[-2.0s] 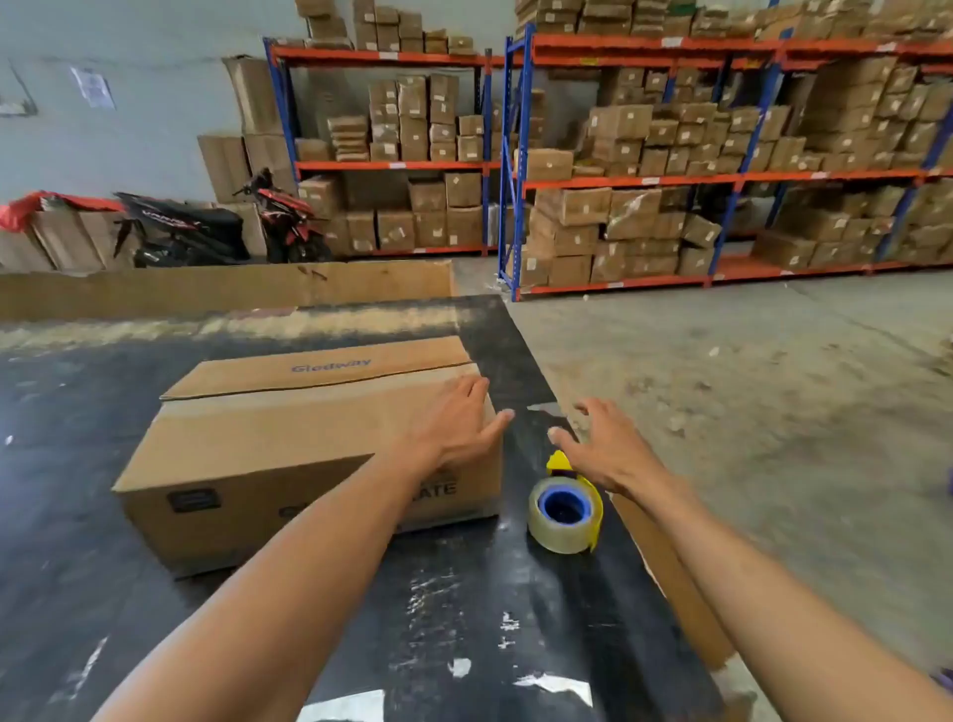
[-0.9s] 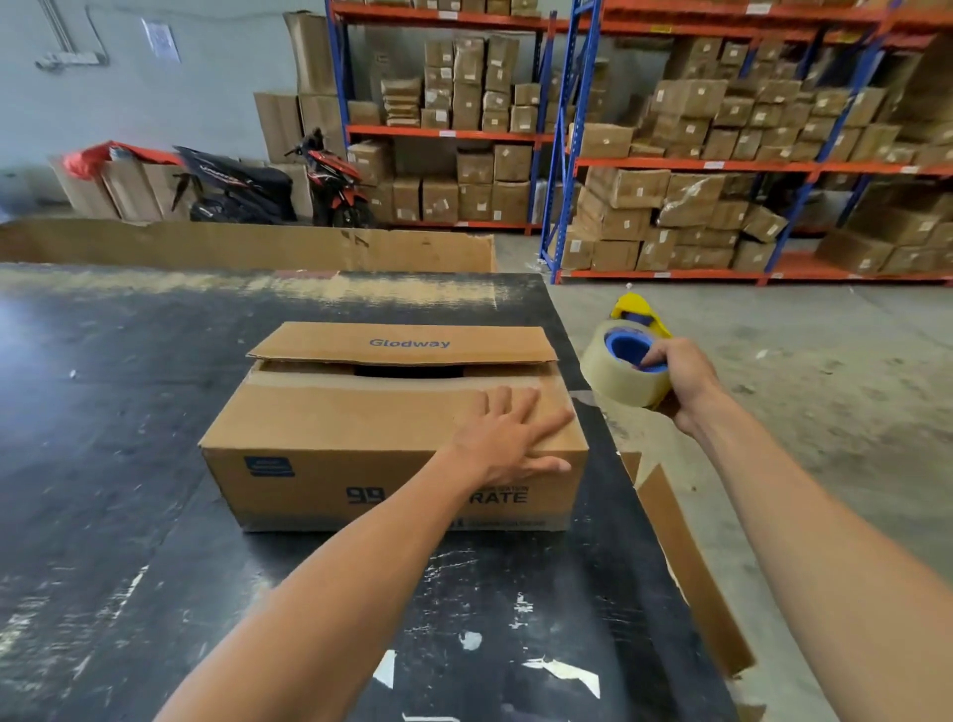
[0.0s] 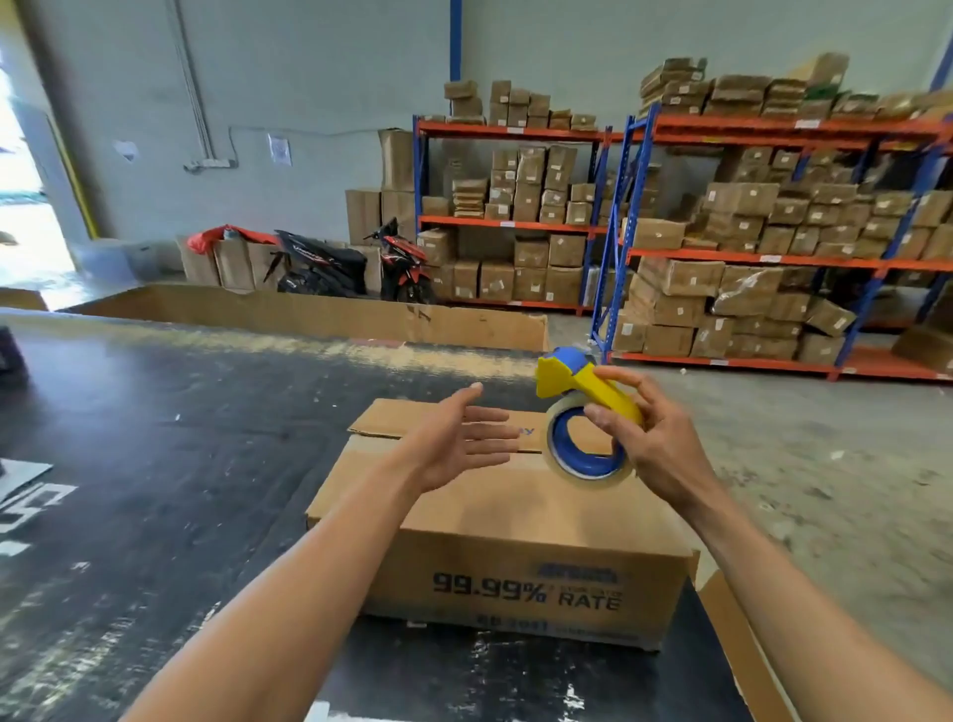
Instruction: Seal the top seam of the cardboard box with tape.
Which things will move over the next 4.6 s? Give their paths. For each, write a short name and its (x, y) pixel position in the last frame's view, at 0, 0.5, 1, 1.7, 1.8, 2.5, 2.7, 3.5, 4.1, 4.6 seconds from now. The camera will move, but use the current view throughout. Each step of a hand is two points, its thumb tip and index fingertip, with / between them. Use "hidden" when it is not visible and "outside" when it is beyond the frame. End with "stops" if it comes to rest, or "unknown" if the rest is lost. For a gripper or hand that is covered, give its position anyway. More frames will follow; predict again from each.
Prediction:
yellow and blue tape dispenser with clear tape roll: (584, 420) (436, 382) (442, 380) (437, 420) (435, 419) (435, 420) (433, 420) (493, 428) (491, 433) (570, 438)
left hand: (485, 391)/(507, 420) (400, 345)/(412, 358) (348, 366)/(352, 350) (351, 438)/(333, 429) (348, 444)/(332, 439) (385, 445)/(375, 425) (393, 453)/(386, 423) (422, 465)/(396, 422) (486, 488)/(459, 433) (489, 490)/(463, 436)
right hand: (588, 407)/(595, 371) (453, 405)/(463, 354) (462, 400)/(451, 356) (431, 427)/(412, 412) (428, 425)/(410, 413) (427, 428)/(409, 412) (415, 423)/(403, 411) (480, 431)/(467, 419) (478, 439)/(466, 425) (555, 441)/(536, 430)

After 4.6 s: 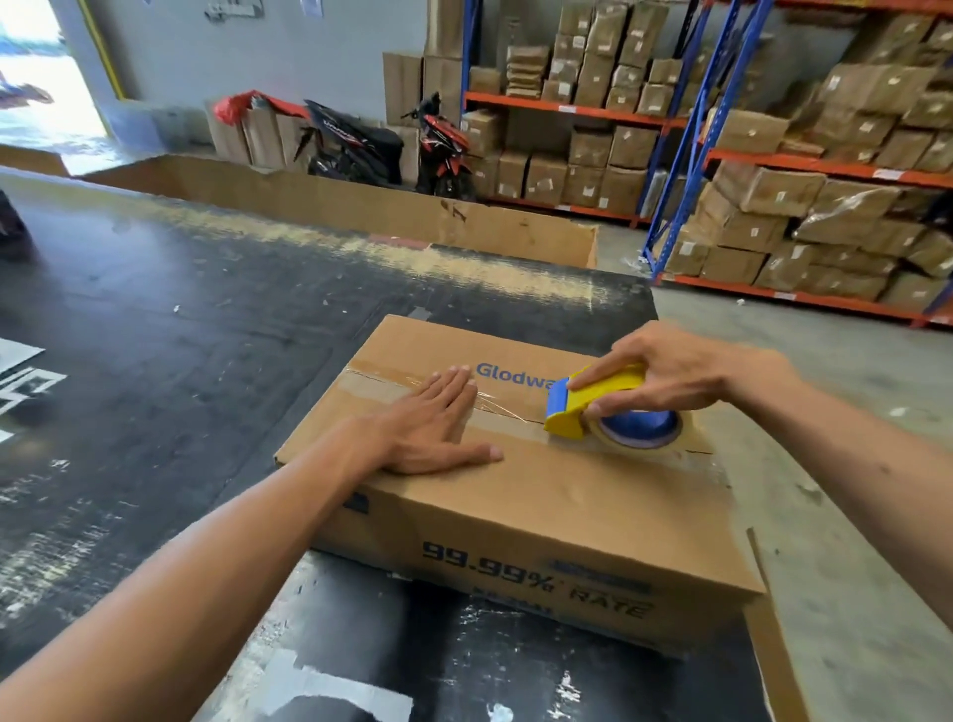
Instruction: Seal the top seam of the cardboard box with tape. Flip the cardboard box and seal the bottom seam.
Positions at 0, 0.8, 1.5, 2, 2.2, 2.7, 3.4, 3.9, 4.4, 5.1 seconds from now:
brown Glodway cardboard box: (521, 469) (521, 469) (521, 469) (521, 469) (521, 469) (521, 469) (521, 469) (494, 459) (534, 454) (519, 457)
yellow and blue tape dispenser with clear tape roll: (616, 409) (627, 410) (703, 421) (797, 447) (794, 447) (860, 469) (789, 475) (840, 454) (650, 408) (650, 501)
left hand: (498, 450)/(476, 374) (582, 467)/(554, 391) (665, 494)/(608, 397) (661, 494)/(606, 400) (720, 519)/(663, 414) (744, 527)/(678, 420) (761, 458)/(686, 418) (710, 451)/(666, 410) (598, 536)/(600, 452) (557, 537)/(571, 459)
right hand: (592, 403)/(569, 382) (599, 404)/(576, 384) (670, 418)/(637, 394) (781, 447)/(730, 414) (772, 443)/(725, 412) (847, 466)/(797, 422) (774, 492)/(729, 459) (813, 442)/(801, 400) (643, 377)/(643, 340) (651, 466)/(663, 411)

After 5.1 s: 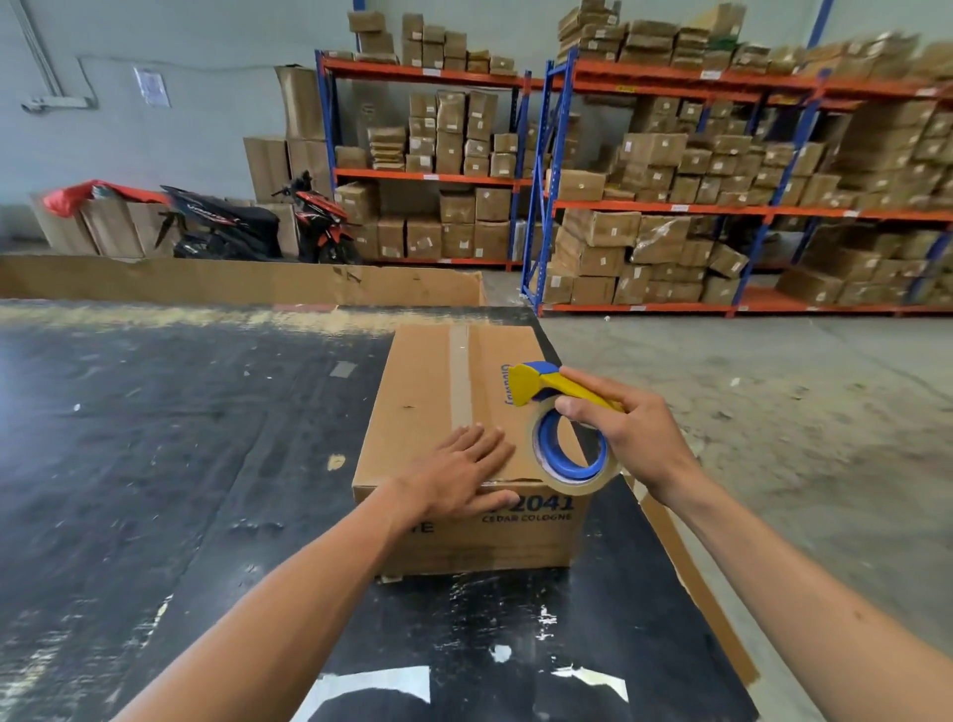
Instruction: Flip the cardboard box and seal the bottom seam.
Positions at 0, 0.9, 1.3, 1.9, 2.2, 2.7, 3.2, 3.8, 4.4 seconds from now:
yellow and blue tape dispenser with clear tape roll: (566, 427) (508, 447) (541, 458) (476, 477) (474, 476) (474, 473) (469, 473) (543, 474) (553, 473)
left hand: (513, 491)/(509, 436) (441, 429)/(443, 424) (394, 446)/(382, 424) (366, 473)/(358, 448) (375, 471)/(332, 424) (423, 486)/(434, 437) (419, 488)/(418, 450) (442, 488)/(447, 431) (480, 493)/(490, 441)
right hand: (561, 403)/(561, 370) (507, 475)/(494, 418) (544, 482)/(516, 429) (480, 503)/(444, 465) (473, 496)/(438, 458) (470, 494)/(434, 452) (467, 495)/(433, 456) (553, 499)/(512, 465) (562, 508)/(526, 471)

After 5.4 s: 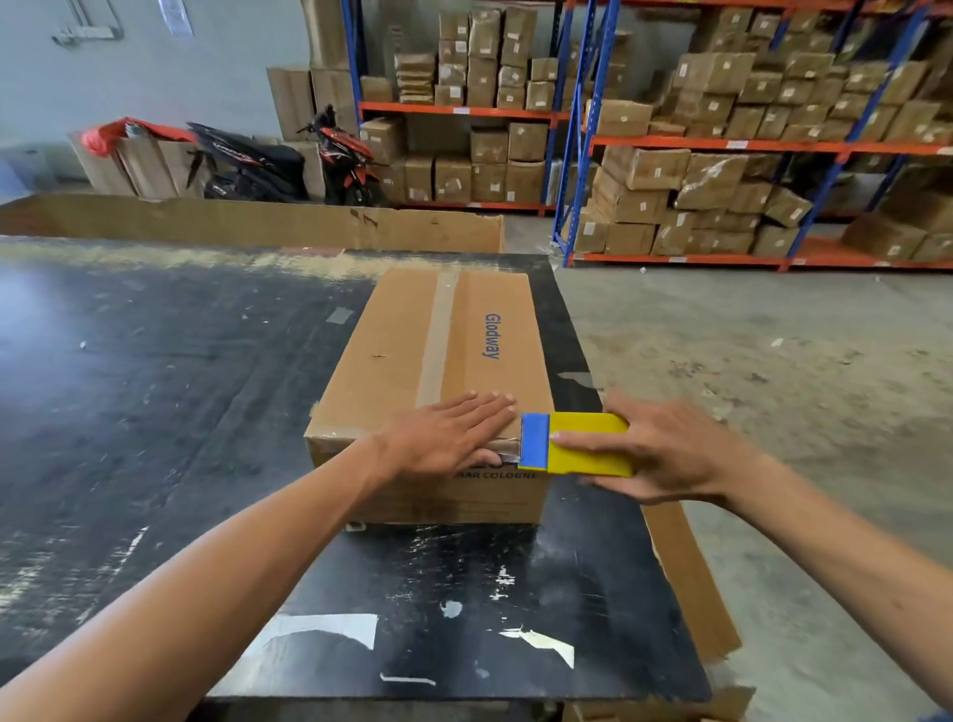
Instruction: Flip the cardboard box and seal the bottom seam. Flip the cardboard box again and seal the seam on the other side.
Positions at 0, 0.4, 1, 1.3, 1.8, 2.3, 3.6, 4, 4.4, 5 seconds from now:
brown Glodway cardboard box: (436, 390) (436, 390) (436, 390) (436, 390) (436, 390) (399, 394) (400, 400) (393, 398) (411, 390) (448, 391)
yellow and blue tape dispenser with clear tape roll: (579, 445) (617, 442) (632, 444) (615, 456) (635, 424) (601, 384) (585, 359) (591, 353) (603, 356) (557, 358)
left hand: (501, 450)/(511, 400) (527, 450)/(527, 394) (550, 452)/(544, 395) (548, 451)/(538, 392) (560, 418)/(528, 371) (505, 402)/(464, 387) (403, 446)/(420, 371) (537, 463)/(542, 386) (558, 421)/(509, 365) (465, 440)/(466, 360)
right hand: (592, 481)/(558, 436) (635, 472)/(593, 430) (647, 470)/(612, 431) (626, 487)/(599, 463) (643, 474)/(625, 432) (587, 370)/(590, 337) (577, 333)/(586, 306) (596, 324)/(602, 304) (607, 327)/(614, 307) (558, 328)/(569, 311)

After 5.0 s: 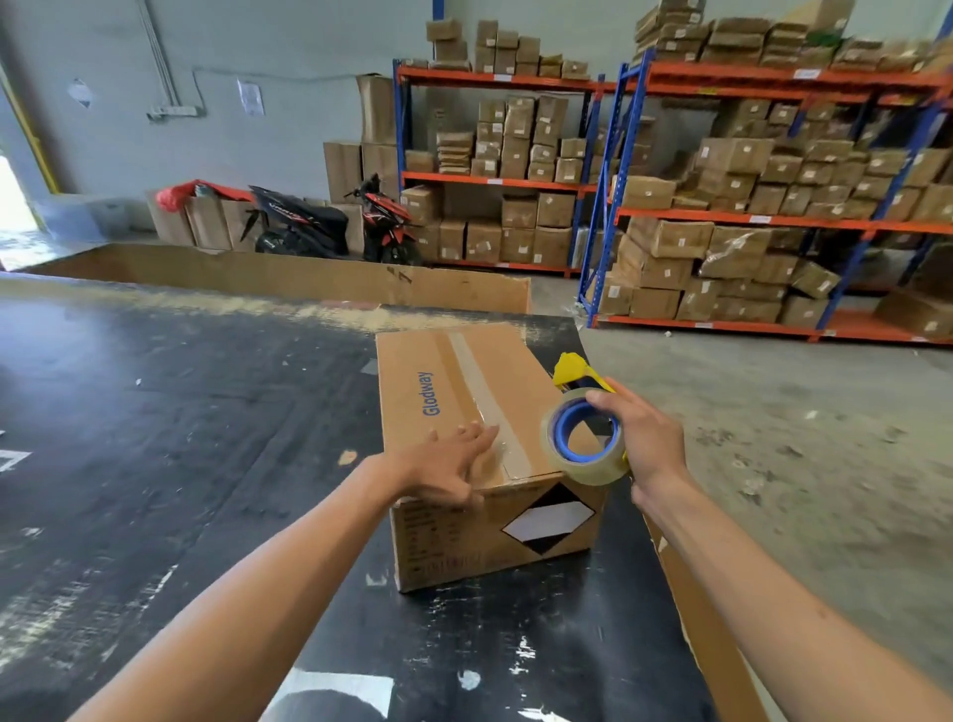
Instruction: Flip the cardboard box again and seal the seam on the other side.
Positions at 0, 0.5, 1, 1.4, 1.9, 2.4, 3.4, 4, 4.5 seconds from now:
brown Glodway cardboard box: (479, 450) (462, 442) stops
yellow and blue tape dispenser with clear tape roll: (587, 424) (565, 430) (546, 438) (558, 460) (530, 483) (535, 470) (470, 472) stops
left hand: (492, 499)/(497, 420) (489, 499)/(501, 441) (487, 499)/(496, 441) (435, 388)/(456, 395) (447, 416)/(467, 446) (387, 449)/(391, 434) (355, 471)/(334, 449) (398, 465)/(405, 416) (408, 484)/(426, 439)
right hand: (588, 395)/(598, 380) (565, 402)/(576, 387) (541, 407)/(550, 386) (544, 452)/(549, 402) (531, 516)/(518, 455) (526, 496)/(514, 440) (471, 500)/(437, 466) stops

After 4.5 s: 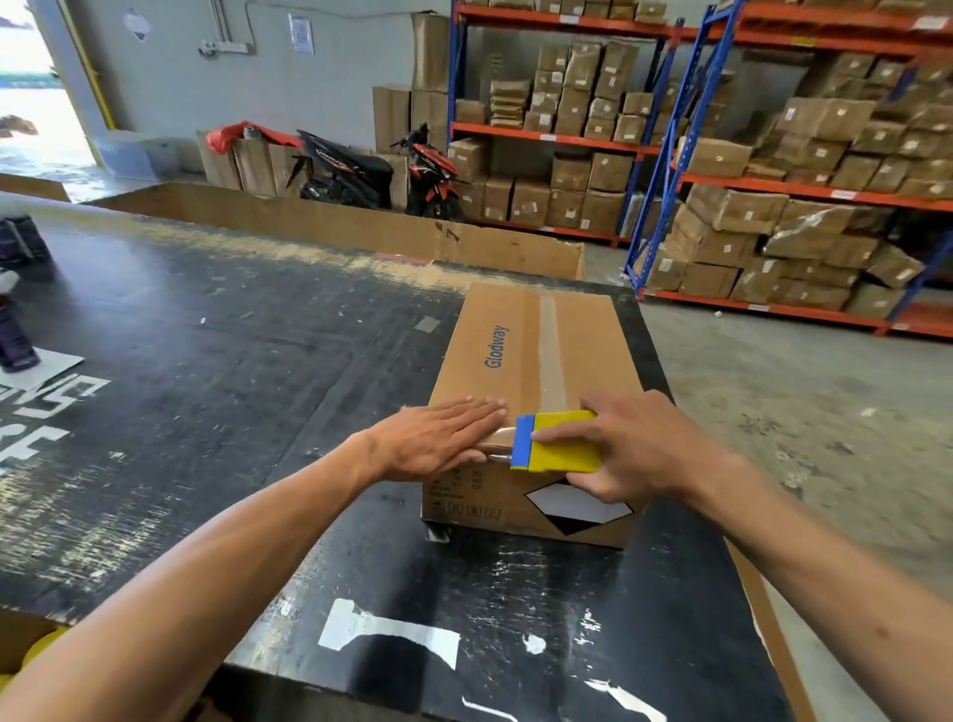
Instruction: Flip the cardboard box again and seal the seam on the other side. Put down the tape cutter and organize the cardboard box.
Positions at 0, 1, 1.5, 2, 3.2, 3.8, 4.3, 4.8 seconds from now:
yellow and blue tape dispenser with clear tape roll: (561, 444) (645, 453) (727, 460) (733, 464) (750, 474) (747, 558) (710, 556) (692, 557)
left hand: (484, 448)/(502, 404) (568, 458)/(574, 408) (568, 460)/(575, 409) (632, 470)/(636, 420) (686, 468)/(681, 430) (674, 452)/(632, 404) (678, 445)/(635, 400) (564, 412)/(497, 376)
right hand: (557, 474)/(525, 432) (638, 484)/(596, 449) (715, 503)/(671, 452) (715, 498)/(671, 456) (734, 512)/(703, 472) (721, 515)/(730, 553) (709, 526)/(721, 568) (623, 413)/(622, 399)

